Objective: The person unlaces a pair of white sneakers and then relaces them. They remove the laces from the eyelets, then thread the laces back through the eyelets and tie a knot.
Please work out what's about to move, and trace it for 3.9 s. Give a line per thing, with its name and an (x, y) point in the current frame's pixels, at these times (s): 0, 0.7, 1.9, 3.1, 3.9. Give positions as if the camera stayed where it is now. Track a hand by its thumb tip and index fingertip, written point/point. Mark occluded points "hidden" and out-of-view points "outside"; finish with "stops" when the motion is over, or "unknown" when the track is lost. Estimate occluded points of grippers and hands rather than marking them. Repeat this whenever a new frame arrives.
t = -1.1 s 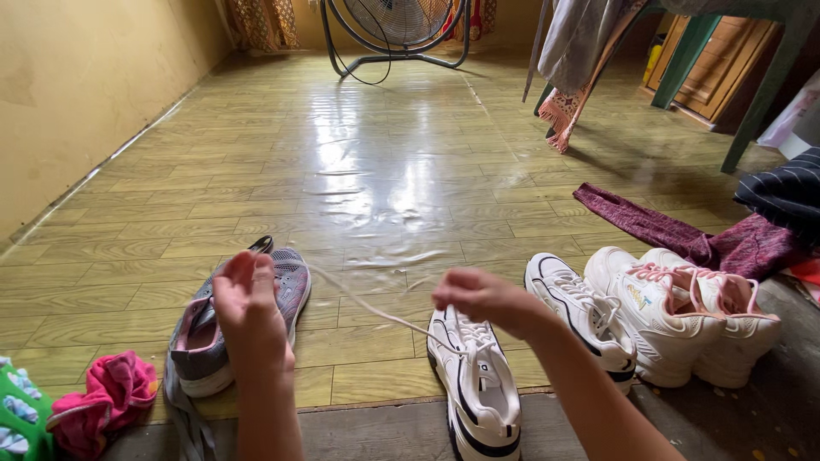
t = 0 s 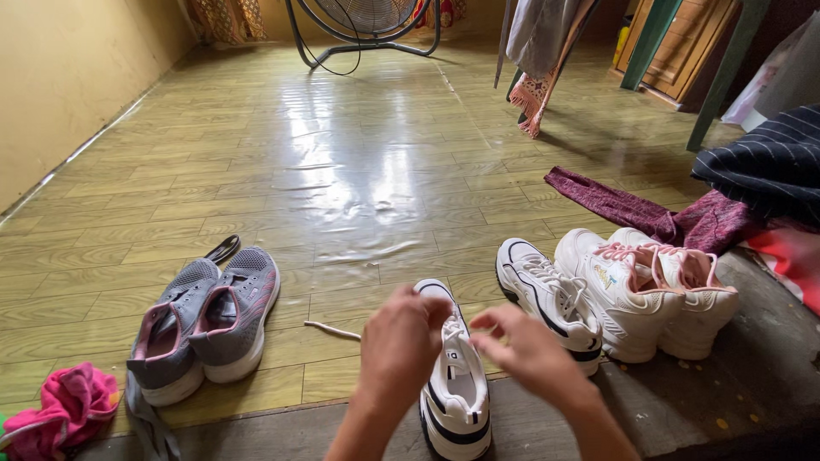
left hand: (442, 313)/(448, 315) (466, 340)/(460, 336) (460, 356)/(434, 280) (419, 336)/(425, 343) (455, 385)/(450, 383)
right hand: (468, 340)/(471, 323) (476, 342)/(466, 339) (516, 291)/(505, 298) (489, 366)/(490, 375) (464, 378)/(464, 353)

